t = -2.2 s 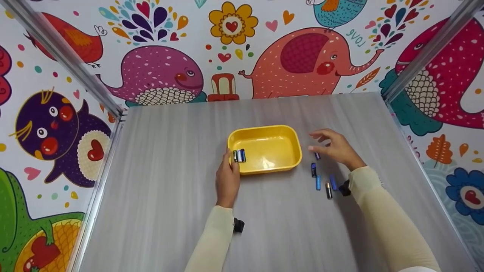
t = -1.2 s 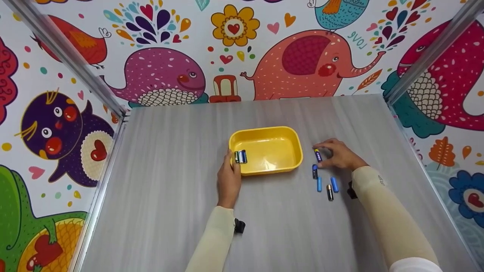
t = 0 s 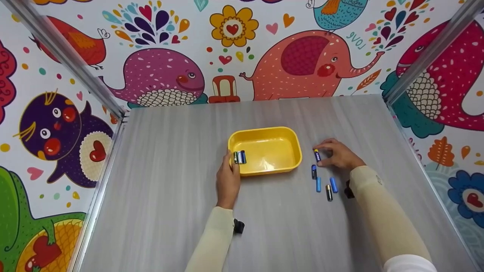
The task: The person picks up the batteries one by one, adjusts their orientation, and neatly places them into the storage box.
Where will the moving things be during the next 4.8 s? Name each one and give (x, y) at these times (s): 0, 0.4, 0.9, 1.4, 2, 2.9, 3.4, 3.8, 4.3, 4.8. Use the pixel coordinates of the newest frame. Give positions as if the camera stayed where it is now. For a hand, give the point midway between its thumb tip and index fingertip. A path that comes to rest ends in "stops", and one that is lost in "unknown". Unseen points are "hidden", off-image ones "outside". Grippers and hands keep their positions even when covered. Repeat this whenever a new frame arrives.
dark blue battery with yellow tip: (317, 155) (318, 154) (312, 140) (293, 138) (272, 142) (249, 147) (248, 151) (248, 155) stops
right hand: (314, 159) (315, 158) (309, 145) (291, 142) (270, 145) (248, 151) (245, 154) (246, 158) stops

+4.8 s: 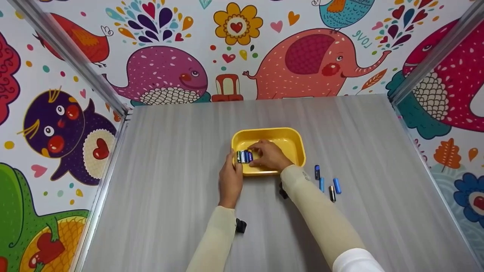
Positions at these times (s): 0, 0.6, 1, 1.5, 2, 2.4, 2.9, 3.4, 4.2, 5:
right hand: (248, 160) (248, 159) (250, 151) (261, 137) (289, 132) (312, 142) (319, 165) (316, 175) stops

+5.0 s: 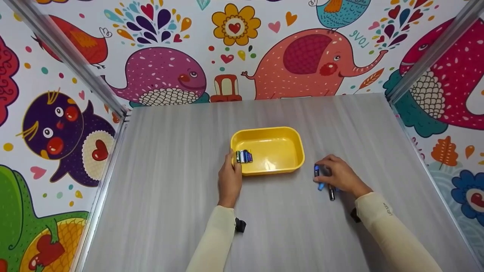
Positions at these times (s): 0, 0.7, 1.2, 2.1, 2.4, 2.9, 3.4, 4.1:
black and blue battery: (317, 171) (317, 171) (316, 168) (301, 153) (290, 150) (271, 147) (261, 148) (253, 151)
right hand: (313, 176) (313, 176) (314, 173) (298, 159) (287, 155) (268, 151) (258, 152) (251, 156)

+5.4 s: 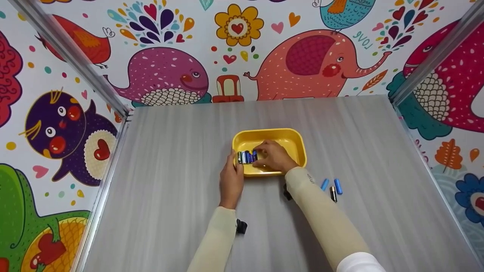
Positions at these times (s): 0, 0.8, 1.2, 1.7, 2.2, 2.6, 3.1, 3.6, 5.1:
light blue battery: (324, 184) (324, 184) (324, 184) (324, 184) (324, 184) (324, 184) (324, 185) (323, 184) (291, 156)
right hand: (253, 161) (255, 154) (275, 144) (307, 151) (322, 175) (325, 187) (324, 192) (322, 191) (289, 161)

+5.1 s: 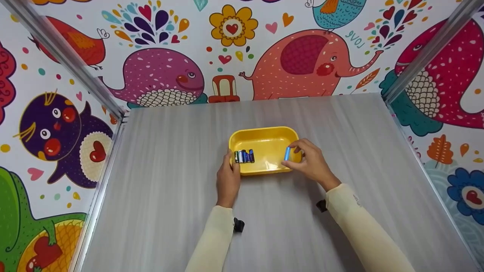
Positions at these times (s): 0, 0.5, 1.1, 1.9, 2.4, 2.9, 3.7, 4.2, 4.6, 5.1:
light blue battery: (287, 154) (272, 150) (260, 147) (256, 149) (256, 152) stops
right hand: (285, 159) (270, 154) (258, 152) (254, 154) (254, 158) (254, 160) (253, 160) (253, 161) (254, 155) (269, 136)

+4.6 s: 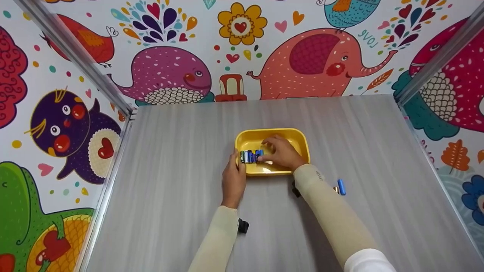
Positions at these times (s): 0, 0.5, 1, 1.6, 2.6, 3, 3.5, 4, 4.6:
bright blue battery: (342, 187) (342, 187) (342, 187) (342, 187) (342, 187) (342, 187) (342, 186) (341, 184) (343, 176)
right hand: (260, 156) (275, 137) (306, 140) (336, 166) (339, 191) (339, 192) (340, 191) (339, 188) (340, 180)

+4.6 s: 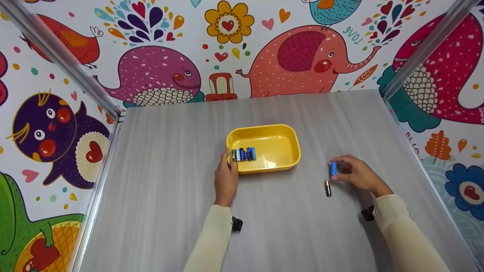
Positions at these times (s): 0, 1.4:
bright blue battery: (334, 169) (279, 141)
right hand: (330, 174) (277, 145)

